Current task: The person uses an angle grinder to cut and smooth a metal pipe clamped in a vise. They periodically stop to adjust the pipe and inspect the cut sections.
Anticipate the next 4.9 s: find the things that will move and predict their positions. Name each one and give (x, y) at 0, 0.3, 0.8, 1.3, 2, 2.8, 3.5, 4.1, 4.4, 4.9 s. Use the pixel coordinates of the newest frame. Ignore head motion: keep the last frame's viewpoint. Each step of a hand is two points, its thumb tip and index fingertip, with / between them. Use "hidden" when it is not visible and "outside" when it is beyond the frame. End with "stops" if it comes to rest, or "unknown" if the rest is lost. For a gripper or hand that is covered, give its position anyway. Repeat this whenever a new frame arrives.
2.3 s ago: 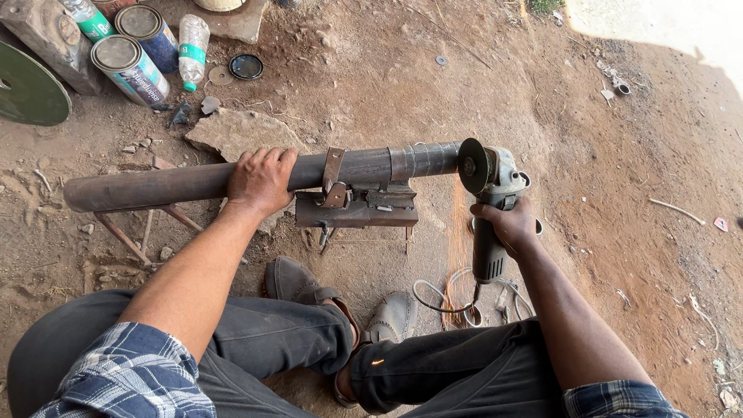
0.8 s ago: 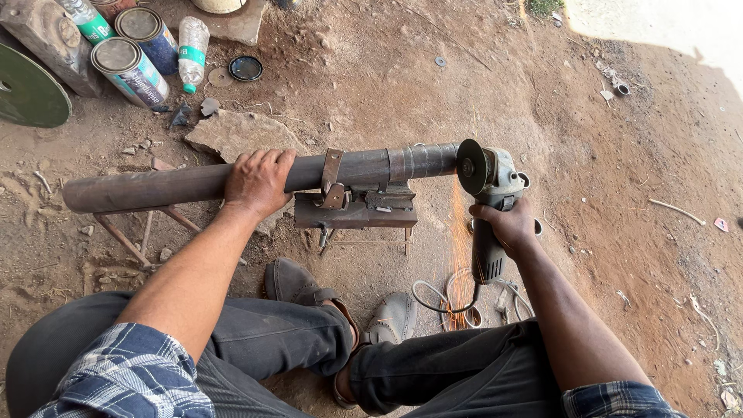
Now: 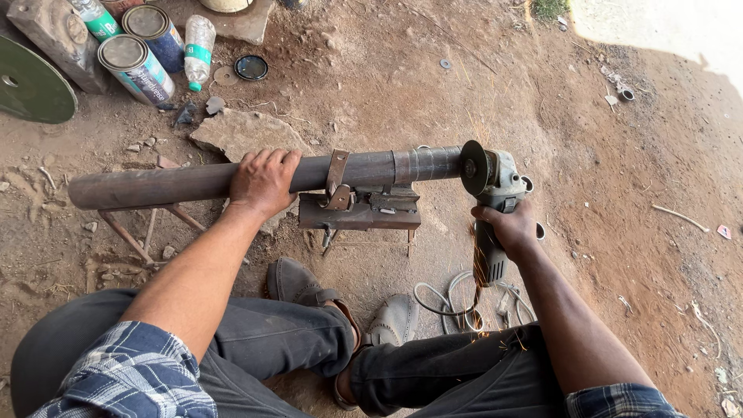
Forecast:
left hand: (284, 189)/(295, 150) (287, 202)/(298, 164) (286, 194)/(293, 150) (274, 172)/(292, 147) (284, 196)/(288, 162) (275, 179)/(292, 149) (278, 190)/(289, 168) (274, 178)/(294, 148) (285, 200)/(292, 163) (284, 198)/(285, 168)

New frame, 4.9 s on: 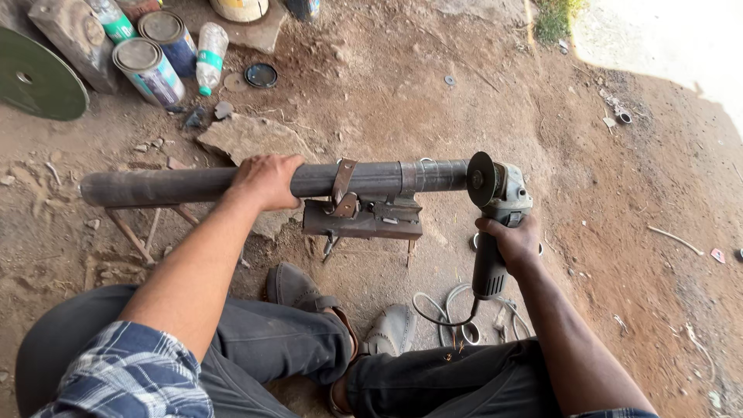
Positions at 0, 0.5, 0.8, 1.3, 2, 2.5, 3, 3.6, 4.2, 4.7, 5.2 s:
angle grinder: (497, 218) (499, 218) (500, 217) (500, 220) (530, 204) (533, 210) (519, 220) (511, 218) (507, 208) (497, 211) (487, 223)
left hand: (290, 206)/(293, 177) (284, 191)/(298, 157) (286, 193)/(300, 158) (290, 194)/(302, 158) (290, 204)/(295, 161) (327, 145)/(327, 114) (471, 320)/(456, 268) (459, 345)/(456, 300) (476, 331)/(458, 281) (474, 308)/(452, 283) (441, 315)/(436, 267)
right hand: (480, 226)/(488, 220) (484, 224)/(491, 217) (483, 223)/(489, 216) (486, 226)/(492, 218) (552, 197)/(509, 196) (549, 197)/(502, 205) (498, 209)/(489, 218) (496, 206)/(496, 212) (521, 202)/(483, 209) (476, 225)/(461, 215) (457, 231)/(464, 232)

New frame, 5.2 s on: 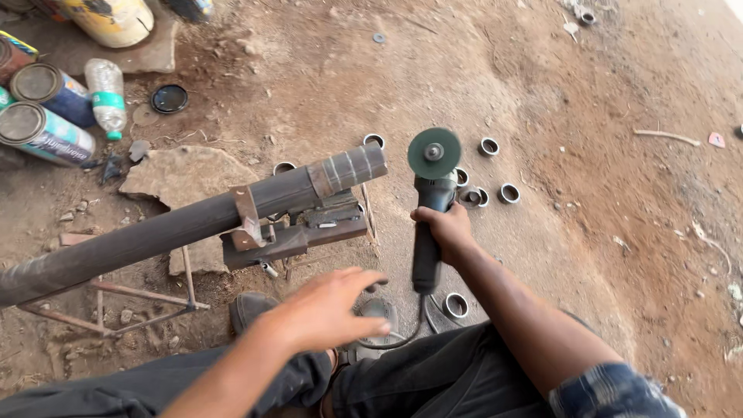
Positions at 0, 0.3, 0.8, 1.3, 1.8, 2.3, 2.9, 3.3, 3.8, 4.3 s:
angle grinder: (432, 207) (439, 229) (425, 220) (425, 234) (432, 244) (424, 236) stops
left hand: (384, 331)/(380, 271) (324, 370)/(336, 302) (318, 360)/(328, 302) (319, 354)/(326, 305) (313, 358)/(318, 308) (304, 352)/(309, 304) (268, 368)/(244, 341) (245, 402)/(223, 364) (324, 400)/(313, 355) (335, 393)/(319, 349)
right hand: (415, 213)/(426, 210) (428, 238)/(446, 241) (417, 224)/(429, 231) (421, 242)/(434, 240) (432, 251)/(443, 249) (432, 240)/(437, 242) (391, 194)/(400, 182) (362, 253)/(373, 226) (377, 317)/(373, 280) (352, 337)/(386, 311)

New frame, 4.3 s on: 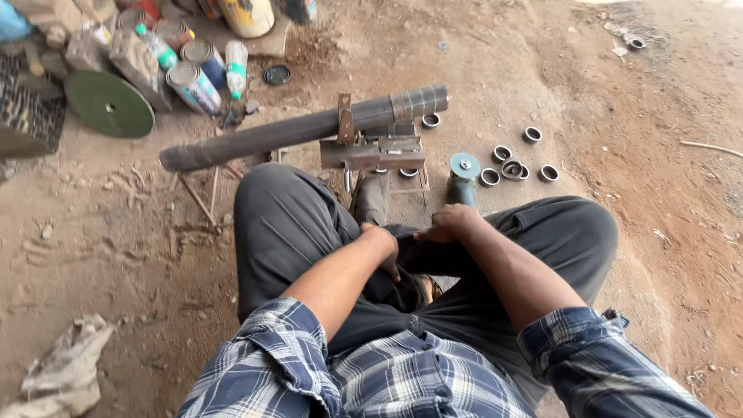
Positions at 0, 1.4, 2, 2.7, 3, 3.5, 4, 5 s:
small white chalk piece: (395, 152) (395, 152) (395, 152) (410, 144) (417, 148) (416, 145) hidden hidden
left hand: (398, 279)/(385, 256) (400, 209)/(397, 200) (400, 199)/(395, 191) (395, 203)/(390, 197) (395, 206)/(391, 202) (397, 212)/(393, 208) (400, 213)/(394, 210) (396, 221)/(392, 215)
right hand: (415, 237)/(442, 229) (398, 214)/(399, 205) (416, 181)/(420, 178) (410, 151)/(410, 136) (415, 151)/(414, 144) (415, 144)/(415, 135) stops

